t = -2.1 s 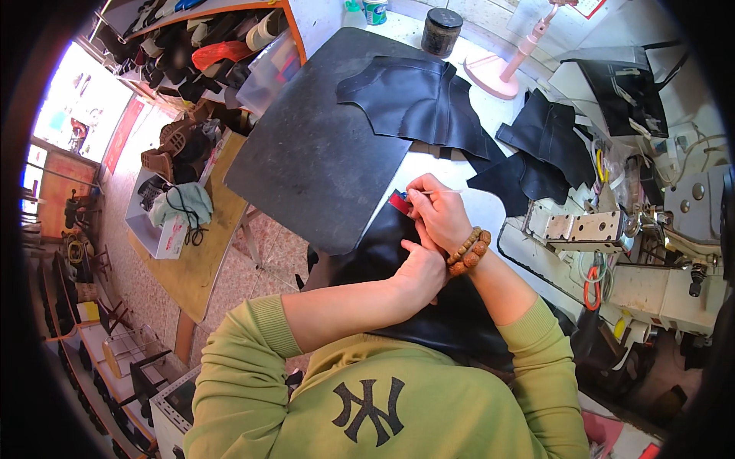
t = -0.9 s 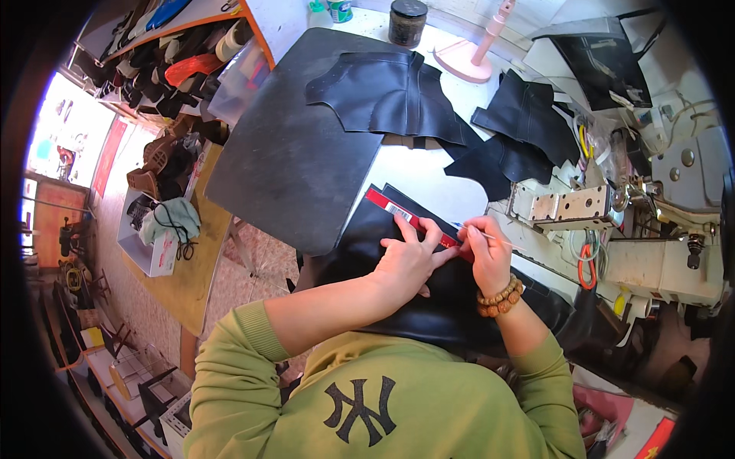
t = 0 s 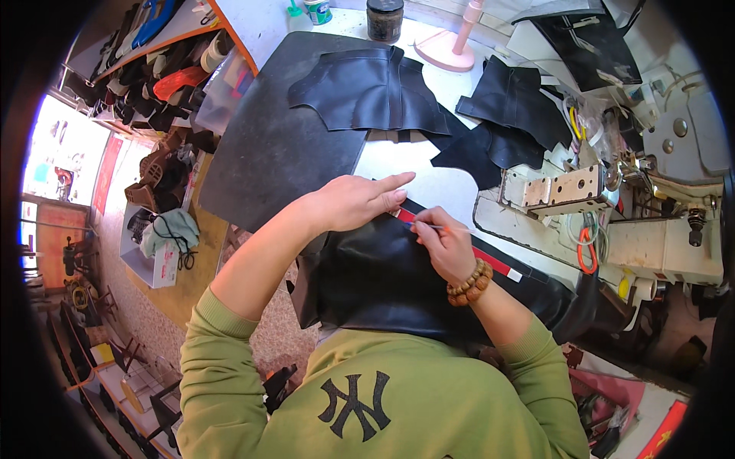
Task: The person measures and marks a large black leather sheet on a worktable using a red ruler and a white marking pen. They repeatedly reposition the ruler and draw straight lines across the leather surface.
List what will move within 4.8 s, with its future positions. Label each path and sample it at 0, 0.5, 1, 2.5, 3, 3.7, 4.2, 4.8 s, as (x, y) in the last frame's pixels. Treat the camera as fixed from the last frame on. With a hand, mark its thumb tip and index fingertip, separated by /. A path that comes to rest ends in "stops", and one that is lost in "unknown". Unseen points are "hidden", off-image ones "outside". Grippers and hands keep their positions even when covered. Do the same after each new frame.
red ruler: (411, 218) (456, 243) (453, 242) (439, 237) stops
white marking pen: (441, 227) (414, 219) (403, 222) (486, 267) (499, 272) (521, 282) (527, 288) (538, 294)
left hand: (403, 196)/(410, 175) (406, 181)/(406, 169) (403, 178)/(404, 169) (422, 265)/(442, 235) (431, 266)/(454, 243) (437, 261)/(475, 256) (454, 281)/(476, 256) (451, 281)/(478, 259)
right hand: (418, 225)/(415, 224) (385, 216)/(385, 210) (385, 214)/(385, 209) (467, 256)/(468, 254) (480, 262)/(479, 260) (504, 274)/(502, 273) (509, 278)/(508, 277) (523, 284)/(519, 282)

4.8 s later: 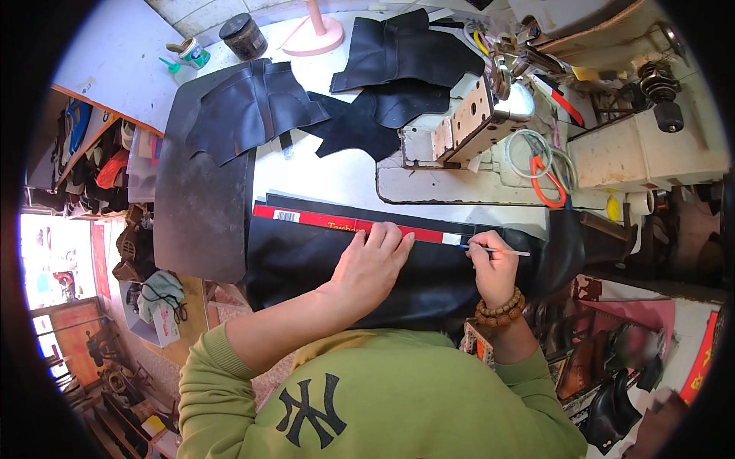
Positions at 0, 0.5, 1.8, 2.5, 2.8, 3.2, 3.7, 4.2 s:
red ruler: (358, 226) (358, 226) (413, 235) (412, 236) (413, 236) (412, 235) (418, 236) (419, 237)
white marking pen: (497, 250) (474, 253) (514, 258) (513, 258) (514, 256) (514, 257) (518, 252) (469, 257)
left hand: (388, 265)/(409, 233) (408, 280)/(418, 238) (421, 286)/(431, 240) unknown
right hand: (475, 244)/(470, 243) (458, 252)/(465, 235) (507, 246)/(509, 240) (509, 244)/(510, 240) (509, 244)/(510, 240) (509, 245)/(510, 239) (508, 245)/(510, 230) (446, 250)/(448, 248)

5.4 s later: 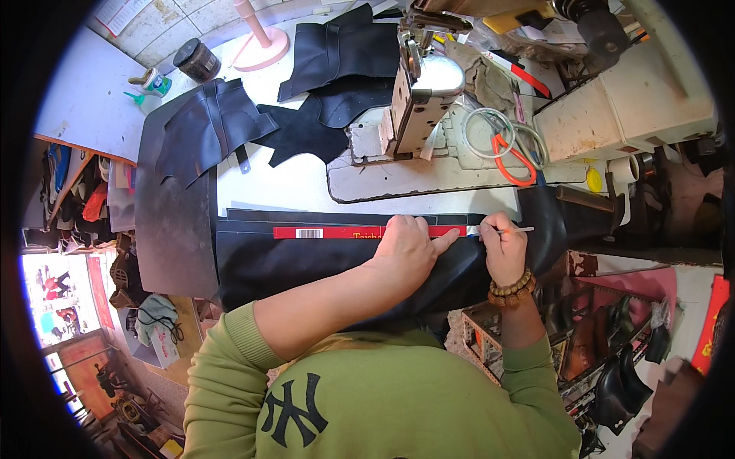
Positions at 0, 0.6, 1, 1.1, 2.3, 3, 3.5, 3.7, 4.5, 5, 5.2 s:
red ruler: (377, 232) (378, 232) (379, 210) (379, 215) (190, 153) (201, 86) (261, 195) (342, 287) (424, 242) (412, 233) (380, 211)
white marking pen: (508, 231) (477, 231) (475, 231) (474, 231) (470, 220) (467, 186) (461, 190) (405, 208) (471, 253) (468, 235) (435, 209)
small star-shaped black leather piece: (303, 137) (303, 137) (303, 137) (303, 137) (303, 137) (303, 137) (303, 137) (303, 137) (302, 131) (334, 220) (341, 236)
left hand: (421, 251)/(453, 230) (401, 270)/(414, 238) (350, 250)/(346, 213) (349, 248)/(345, 211) (173, 176)/(173, 160) (202, 100)/(196, 93) (251, 211)/(246, 183) (308, 287)/(314, 258) (339, 158)/(340, 146) (310, 200)/(320, 195) (299, 200)/(315, 199)
right hand: (484, 225)/(485, 230) (466, 239)/(465, 226) (466, 236)/(464, 224) (467, 236)/(465, 225) (453, 221)/(457, 200) (463, 193)/(458, 164) (449, 208)/(449, 188) (382, 279)/(389, 235) (437, 251)/(443, 242) (444, 240)/(437, 227) (402, 211)/(399, 204)

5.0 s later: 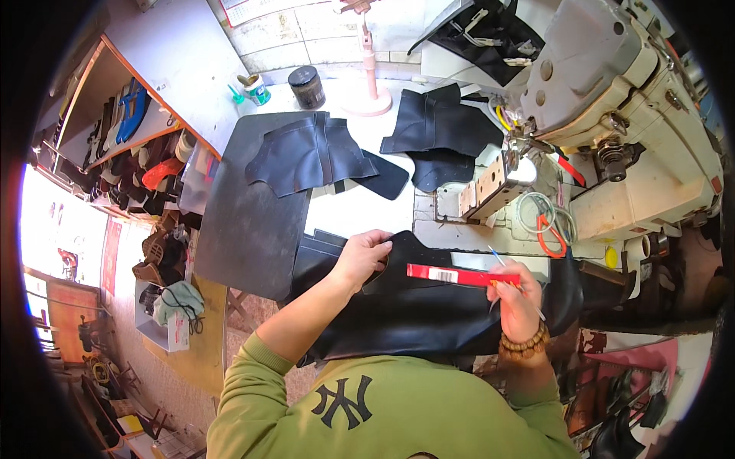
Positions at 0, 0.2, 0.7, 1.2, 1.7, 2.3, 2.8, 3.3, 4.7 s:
red ruler: (477, 278) (455, 258) (445, 237) (446, 236) (451, 236) (450, 246) (440, 252) (424, 263) (426, 248)
white marking pen: (517, 283) (496, 262) (490, 234) (490, 233) (494, 233) (493, 253) (465, 255) (457, 266) (471, 252)
small star-shaped black leather piece: (411, 259) (410, 274) (413, 273) (414, 277) (415, 277) (411, 269) (403, 267) (381, 277) (393, 272)
left hand: (392, 240)/(399, 237) (379, 238)/(390, 240) (404, 258)/(409, 243) (404, 263)/(410, 247) (408, 257)/(409, 248) (396, 237)/(399, 236) (381, 253)/(382, 253) (364, 260)/(368, 259) (398, 245)/(396, 249)
right hand: (499, 285)/(496, 276) (472, 260)/(469, 255) (466, 232)/(462, 231) (466, 230)/(463, 230) (470, 230)/(468, 233) (467, 247)/(466, 246) (450, 259)/(444, 241) (437, 267)/(432, 256) (446, 251)/(447, 250)

